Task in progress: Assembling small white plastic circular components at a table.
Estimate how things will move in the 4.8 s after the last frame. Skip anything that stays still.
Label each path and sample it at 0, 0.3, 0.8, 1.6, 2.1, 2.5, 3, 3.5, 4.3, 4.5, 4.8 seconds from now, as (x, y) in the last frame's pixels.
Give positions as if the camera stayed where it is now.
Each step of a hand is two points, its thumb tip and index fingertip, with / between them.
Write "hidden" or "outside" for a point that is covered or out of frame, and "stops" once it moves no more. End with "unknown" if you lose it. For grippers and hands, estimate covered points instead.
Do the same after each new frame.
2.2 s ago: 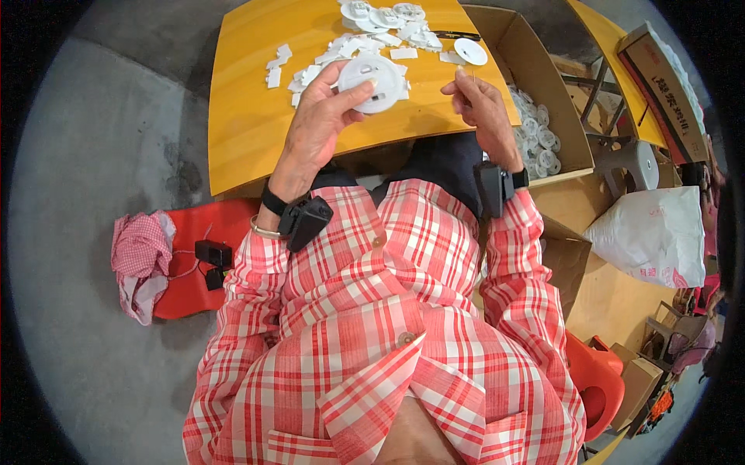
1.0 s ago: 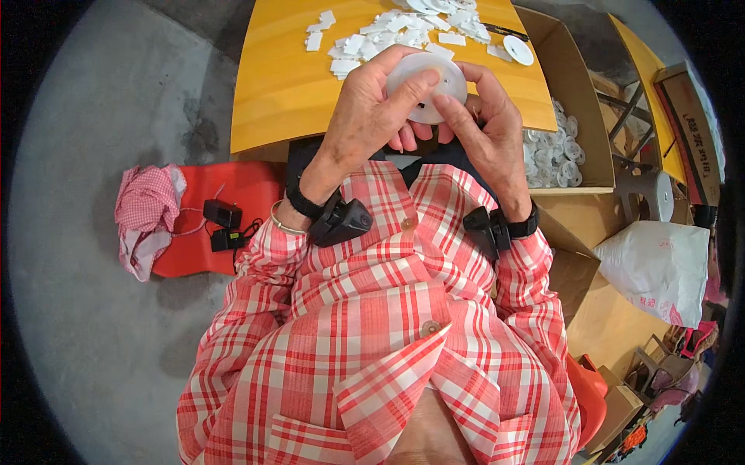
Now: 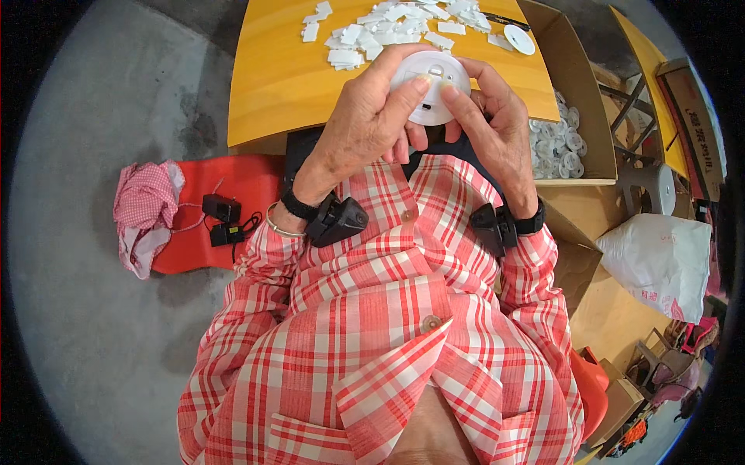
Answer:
white round plastic disc: (430, 87) (429, 90) (432, 94) (439, 87) (468, 65) (514, 68) (580, 118) (534, 104) (463, 91) (460, 98) (508, 97)
white round plastic disc: outside outside outside outside outside outside outside outside outside (359, 4) (427, 41)
left hand: (427, 81)/(433, 56) (424, 85)/(428, 58) (431, 102)/(432, 67) (440, 91)/(440, 65) (478, 70)/(466, 42) (516, 64)/(507, 49) outside outside outside outside (396, 4)/(436, 23)
right hand: (444, 93)/(444, 70) (443, 96)/(443, 75) (445, 89)/(442, 83) (460, 99)/(453, 79) (486, 80)/(479, 66) (535, 79)/(523, 71) (594, 128)/(583, 121) (554, 113)/(541, 106) (485, 96)/(475, 94) (482, 101)/(473, 97) (526, 105)/(516, 99)

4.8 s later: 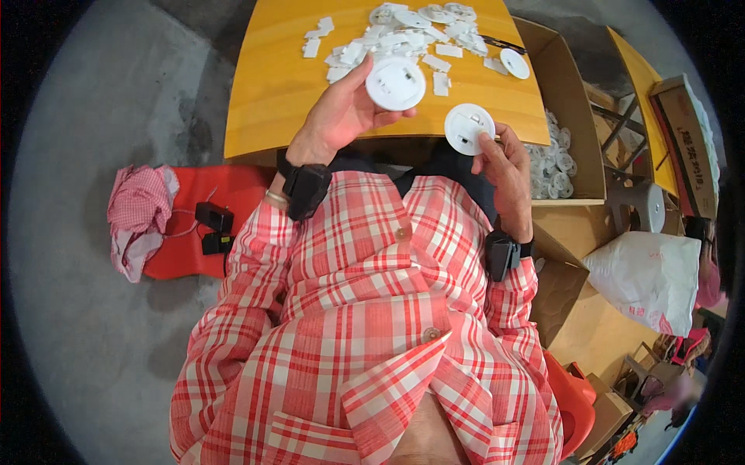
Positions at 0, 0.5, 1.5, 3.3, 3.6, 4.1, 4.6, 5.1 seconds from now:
white round plastic disc: (469, 129) (538, 182) hidden hidden hidden hidden hidden hidden
white round plastic disc: (395, 84) (433, 115) (398, 148) (453, 143) (453, 144) (444, 139) (441, 145) (448, 142)
left hand: (363, 56)/(401, 67) (413, 85)/(433, 100) (385, 116)/(406, 119) (450, 144)/(452, 122) (453, 145)/(454, 124) (449, 129)/(448, 117) (447, 132)/(448, 122) (447, 135)/(449, 116)
right hand: (485, 135)/(477, 129) (548, 188)/(541, 186) (490, 271)/(488, 273) (457, 131)/(459, 127) (459, 130)/(457, 129) (449, 146)/(454, 126) (448, 153)/(450, 131) (456, 145)/(454, 126)

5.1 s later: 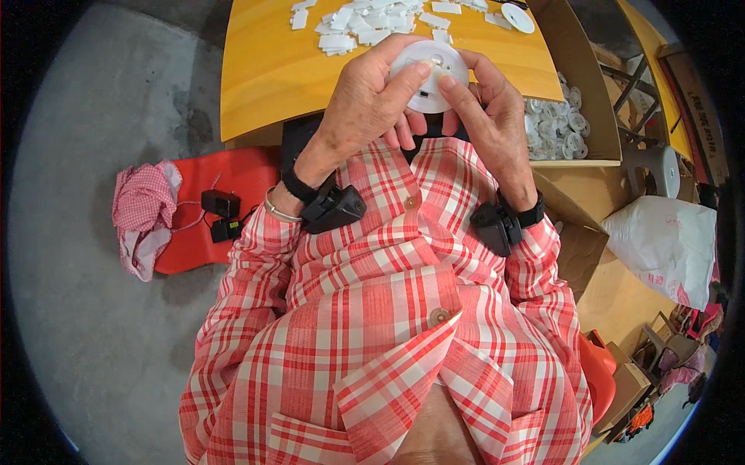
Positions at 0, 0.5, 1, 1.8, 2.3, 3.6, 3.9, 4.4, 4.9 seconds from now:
white round plastic disc: (430, 77) (433, 72) (437, 74) (481, 57) (518, 66) (525, 237) hidden hidden hidden
white round plastic disc: hidden hidden hidden outside outside outside outside (340, 41) (378, 78)
left hand: (428, 69)/(431, 49) (436, 72)/(440, 50) (441, 76)/(441, 51) (477, 45)/(473, 45) outside outside outside (371, 58)/(359, 16) (376, 66)/(397, 46)
right hand: (444, 83)/(440, 62) (458, 74)/(445, 61) (457, 78)/(446, 65) (502, 60)/(487, 53) (541, 69)/(521, 66) (527, 233)/(524, 236) (546, 220)/(541, 224) (447, 57)/(445, 38) (419, 66)/(418, 52)

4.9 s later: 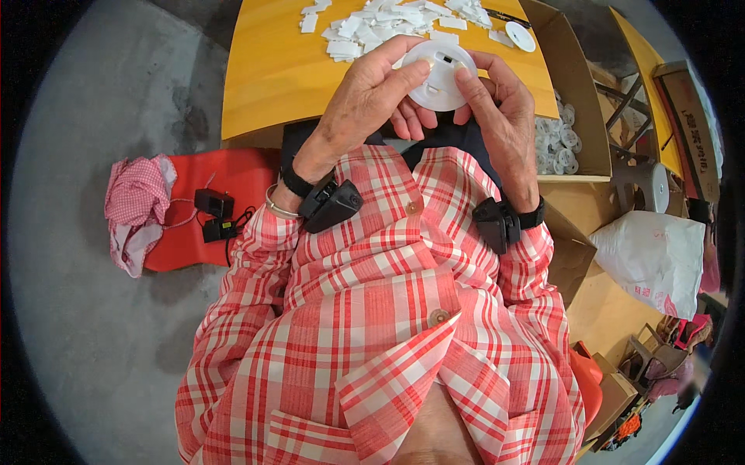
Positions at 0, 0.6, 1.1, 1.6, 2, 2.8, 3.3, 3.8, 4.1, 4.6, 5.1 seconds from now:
white round plastic disc: (439, 76) (455, 75) (442, 68) (462, 65) (450, 73) (451, 80) (458, 79) (494, 62) (583, 105) (575, 227) (527, 242)
left hand: (425, 67)/(437, 54) (443, 66)/(446, 51) (436, 78)/(430, 46) (442, 72)/(436, 56) (443, 81)/(443, 55) (444, 75)/(445, 55) (453, 80)/(447, 54) (464, 42)/(464, 45) outside outside outside
right hand: (460, 73)/(455, 62) (461, 75)/(462, 70) (463, 85)/(463, 70) (473, 72)/(468, 71) (460, 81)/(460, 72) (462, 87)/(451, 76) (468, 92)/(454, 76) (503, 74)/(491, 70) (584, 119)/(571, 110) (576, 229)/(567, 232) (531, 240)/(527, 244)

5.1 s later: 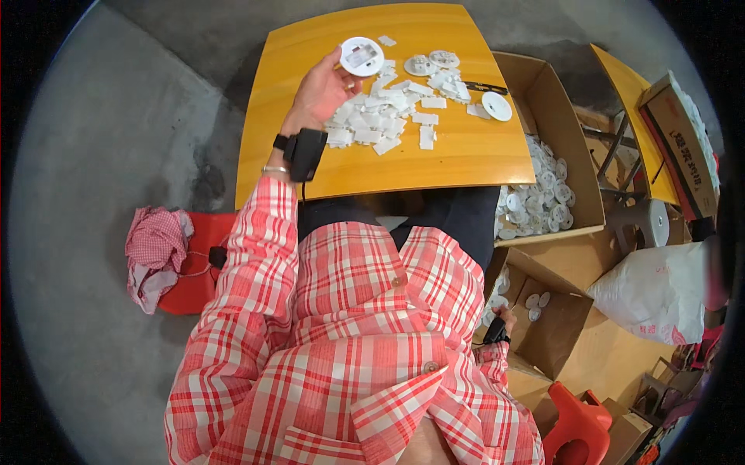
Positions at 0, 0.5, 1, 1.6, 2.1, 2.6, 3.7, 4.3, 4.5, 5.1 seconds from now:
white round plastic disc: (361, 57) (352, 122) (391, 164) (376, 168) (378, 169) (372, 172) (359, 169) (370, 188) (375, 188) (382, 192)
white rectangular battery cover: (427, 137) (427, 137) (427, 137) (427, 137) (427, 137) (421, 175) (415, 161) (414, 168) (400, 172) (396, 173)
left hand: (337, 48)/(355, 51) (303, 115)/(340, 114) (365, 152)/(387, 156) (351, 158)/(372, 158) (354, 160)/(373, 159) (346, 162)/(367, 161) (328, 161)/(360, 164) (336, 174)/(367, 165) (342, 174)/(375, 169) (350, 173)/(383, 170)
right hand: (503, 302)/(499, 307) (539, 273)/(533, 274) (453, 162)/(456, 159) (430, 169)/(428, 153) (432, 176)/(431, 162) (411, 208)/(411, 183) (396, 182)/(398, 177) (394, 189)/(398, 183) (387, 194)/(391, 186) (385, 189)/(388, 182)

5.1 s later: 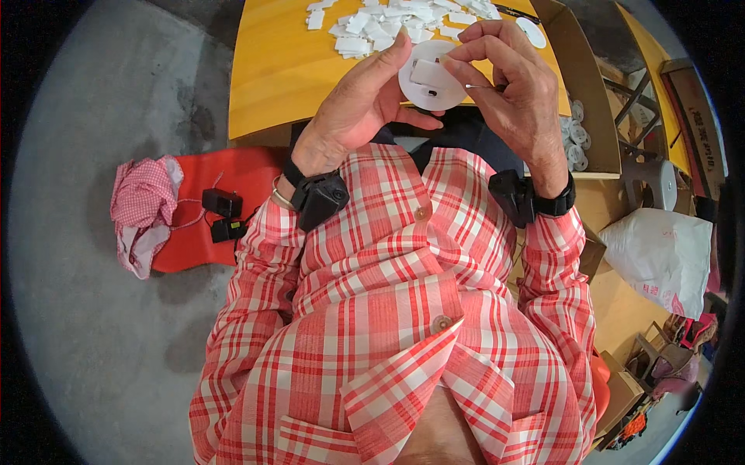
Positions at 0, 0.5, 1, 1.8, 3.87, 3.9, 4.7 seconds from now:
white round plastic disc: (434, 76) (449, 78) (464, 81) (454, 57) (431, 74) (431, 73) (422, 83)
white rectangular battery cover: (430, 73) (428, 89) (500, 82) (490, 31) (437, 62) (437, 61) (424, 92)
right hand: (452, 62)/(457, 53) (450, 71)/(453, 61) (474, 70)/(480, 58) (469, 66)/(470, 39) (451, 83)/(446, 62) (451, 83)/(446, 61) (446, 93)/(435, 69)

